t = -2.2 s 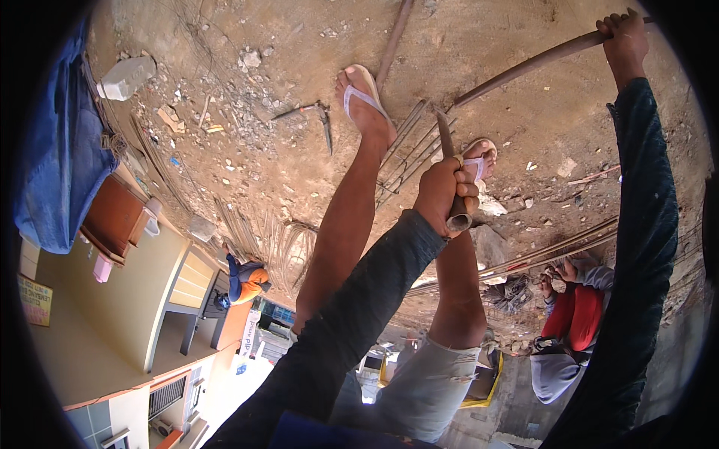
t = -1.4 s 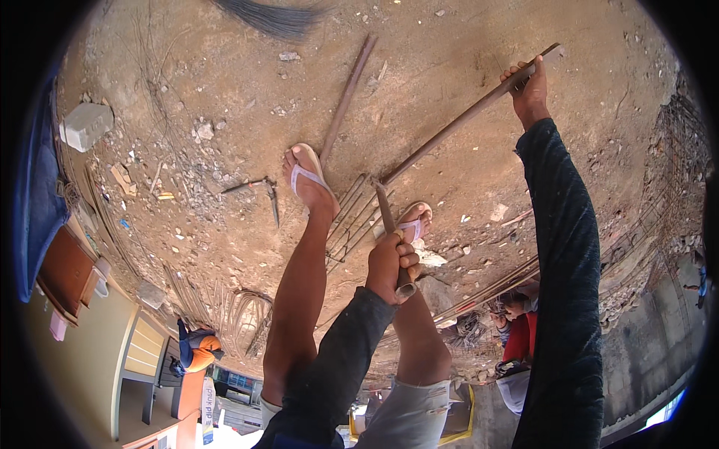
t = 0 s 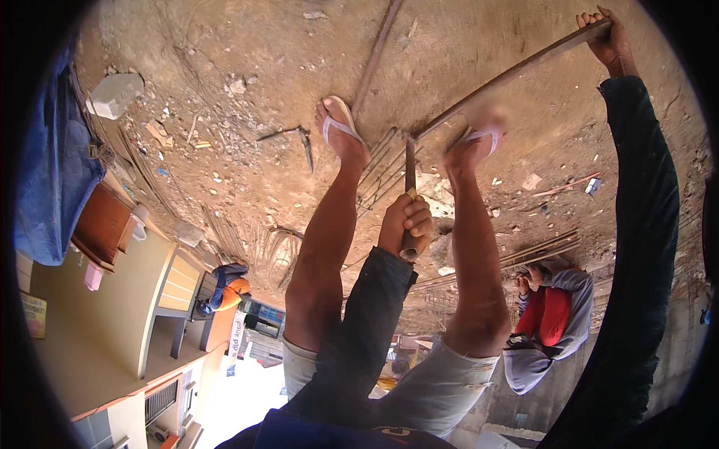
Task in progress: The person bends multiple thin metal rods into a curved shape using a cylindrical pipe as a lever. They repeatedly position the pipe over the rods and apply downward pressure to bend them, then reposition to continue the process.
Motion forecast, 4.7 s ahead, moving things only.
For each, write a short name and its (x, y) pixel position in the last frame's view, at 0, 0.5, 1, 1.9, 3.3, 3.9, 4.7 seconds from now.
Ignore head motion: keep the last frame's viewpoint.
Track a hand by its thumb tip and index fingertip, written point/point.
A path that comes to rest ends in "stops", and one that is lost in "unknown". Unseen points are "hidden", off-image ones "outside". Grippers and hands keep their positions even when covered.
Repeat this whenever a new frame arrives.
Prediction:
short hollow metal pipe: (410, 196) (414, 198) (412, 194) (422, 188) (404, 192) (400, 188) (394, 185)
long rusty bending bar: (509, 74) (515, 85) (534, 152) (462, 233) (398, 285) (361, 321) (417, 342)
left hand: (411, 190)/(413, 201) (419, 200)/(419, 209) (422, 201)/(421, 210) (431, 185)/(428, 187) (407, 187)/(405, 195) (407, 180)/(395, 191) (396, 176)/(386, 186)
right hand: (600, 9)/(594, 11) (626, 27)/(630, 39) (677, 185)/(670, 208) (580, 320)/(572, 298) (397, 337)/(405, 346) (378, 324)/(384, 335) (371, 313)/(375, 314)

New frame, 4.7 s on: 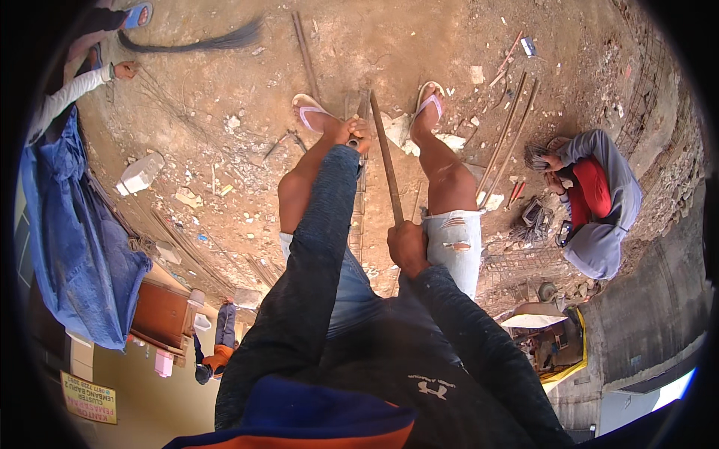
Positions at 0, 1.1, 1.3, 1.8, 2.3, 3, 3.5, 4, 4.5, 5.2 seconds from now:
short hollow metal pipe: (359, 121) (350, 132) (352, 133) (356, 139) (351, 127) (343, 175) (362, 154) (358, 147) (359, 126) (350, 119)
long rusty bending bar: (388, 163) (495, 86) (480, 70) (451, 41) (407, 45) (432, 63) (434, 69) (461, 111) (522, 123) (512, 18)
rebar cage of thin rods: (359, 196) (359, 196) (359, 196) (359, 196) (359, 161) (355, 178) stops
left hand: (357, 115)/(353, 123) (351, 134)/(354, 141) (355, 138)/(358, 146) (361, 152)/(363, 162) (352, 161)/(350, 167) (354, 199)/(355, 207) (369, 171)/(371, 179) (357, 146)/(363, 155) (354, 123)/(359, 126) (351, 115)/(356, 117)
right hand: (393, 233)/(400, 237) (480, 180)/(488, 190) (469, 135)/(477, 142) (469, 71)/(481, 74) (365, 150)/(365, 151) (431, 70)/(441, 57) (429, 79)/(435, 64) (461, 177)/(454, 163) (509, 163)/(483, 147) (550, 125)/(482, 95)

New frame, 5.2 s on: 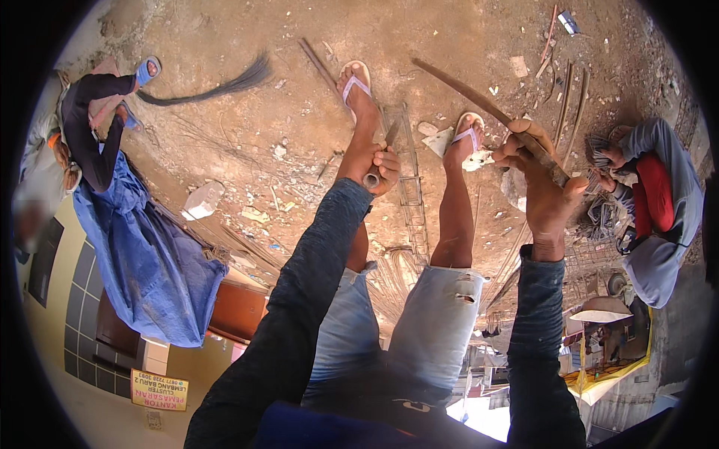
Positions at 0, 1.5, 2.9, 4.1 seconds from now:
short hollow metal pipe: (383, 152) (373, 127) (379, 133) (393, 137)
long rusty bending bar: (489, 109) (423, 72) (345, 44) (325, 42)
left hand: (383, 146)/(388, 149) (361, 134)/(390, 125) (376, 135)/(391, 118) (394, 135)/(401, 128)
right hand: (591, 186)/(513, 126) outside outside outside

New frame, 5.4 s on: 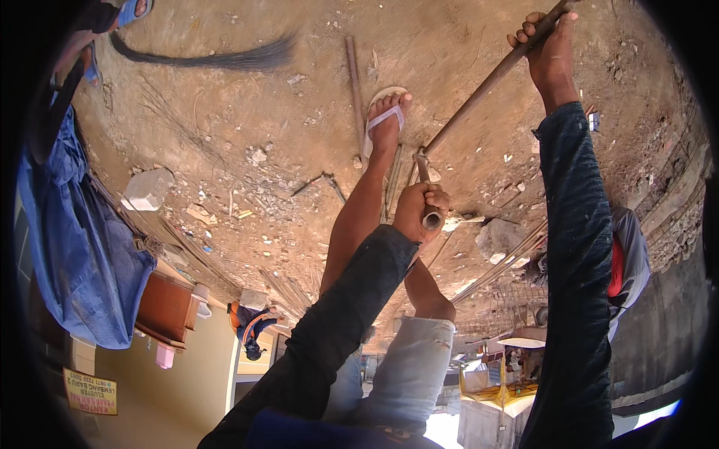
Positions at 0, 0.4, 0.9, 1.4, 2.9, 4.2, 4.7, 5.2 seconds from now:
short hollow metal pipe: (427, 189) (433, 184) (433, 183) (434, 186) (413, 187) (450, 183) (411, 222) (420, 222)
long rusty bending bar: (492, 81) (484, 70) (477, 73) (476, 77) (554, 321) (472, 336) (467, 242) (469, 237)
left hand: (432, 187)/(428, 188) (445, 186)/(441, 185) (444, 183)/(441, 184) (440, 182)/(436, 184) (427, 161)/(426, 166) (459, 176)/(459, 182) (421, 234)/(423, 242) (425, 229)/(435, 241)
right hand: (572, 17)/(527, 19) outside/(518, 7) outside outside (569, 345)/(541, 313) (461, 371)/(481, 344) (494, 330)/(504, 323) (502, 330)/(509, 331)

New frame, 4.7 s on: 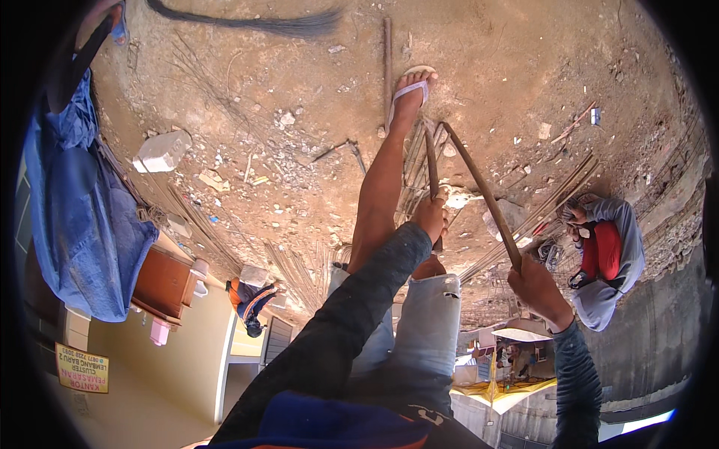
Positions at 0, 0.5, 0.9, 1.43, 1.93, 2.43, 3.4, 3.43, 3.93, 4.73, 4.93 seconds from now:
short hollow metal pipe: (434, 183) (442, 185) (443, 179) (449, 164) (453, 155) (445, 154) (418, 154) (412, 153) (426, 168) (420, 183) (429, 175)
long rusty bending bar: (488, 196) (489, 195) (487, 197) (480, 199) (482, 206) (468, 209) (437, 210) (437, 211) (537, 233) (486, 232) (487, 219)
left hand: (443, 194)/(444, 202) (447, 190)/(454, 202) (451, 187)/(453, 194) (458, 166)/(455, 167) (459, 150)/(456, 152) (449, 140)/(442, 144) (426, 137)/(420, 137) (424, 136)/(418, 137) (424, 177)/(424, 180) (420, 179)/(425, 188) (430, 180)/(432, 186)
right hand: (512, 277)/(520, 272) (518, 279)/(525, 280) (512, 282)/(518, 281) (503, 285)/(509, 286) (492, 282)/(497, 287) (466, 278)/(474, 281) (415, 283)/(420, 286) (414, 282)/(420, 285) (514, 298)/(510, 304) (482, 286)/(481, 293) (491, 285)/(489, 291)

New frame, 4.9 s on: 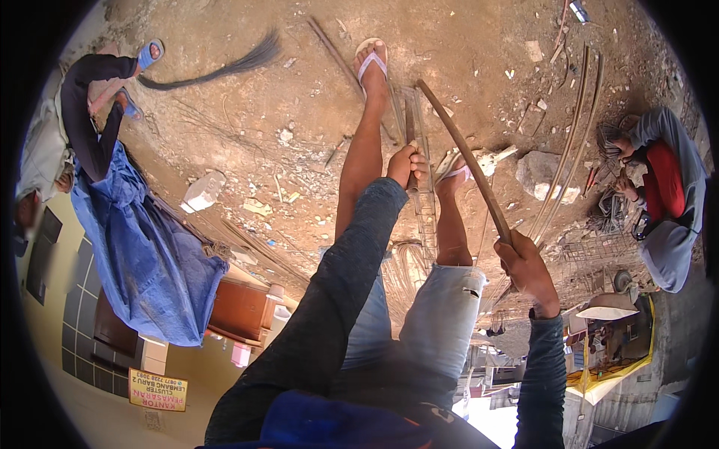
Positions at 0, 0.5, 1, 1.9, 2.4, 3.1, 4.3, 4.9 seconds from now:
short hollow metal pipe: (410, 140) (420, 130) (426, 124) (432, 103) (407, 126) (422, 120) (399, 101) (386, 93)
long rusty bending bar: (472, 163) (463, 149) (462, 132) (437, 179) (445, 162) (445, 165) (438, 178) (436, 171)
left hand: (414, 145)/(417, 151) (428, 130)/(425, 135) (434, 125)/(434, 131) (439, 105)/(437, 109) (419, 135)/(425, 147) (424, 114)/(427, 116) (395, 81)/(391, 84) (380, 80)/(388, 76)
right hand: (501, 246)/(503, 256) (510, 246)/(514, 256) (522, 215)/(526, 224) (442, 251)/(448, 257) (464, 251)/(475, 256) (462, 253)/(470, 257) (440, 260)/(447, 260) (440, 254)/(447, 255)

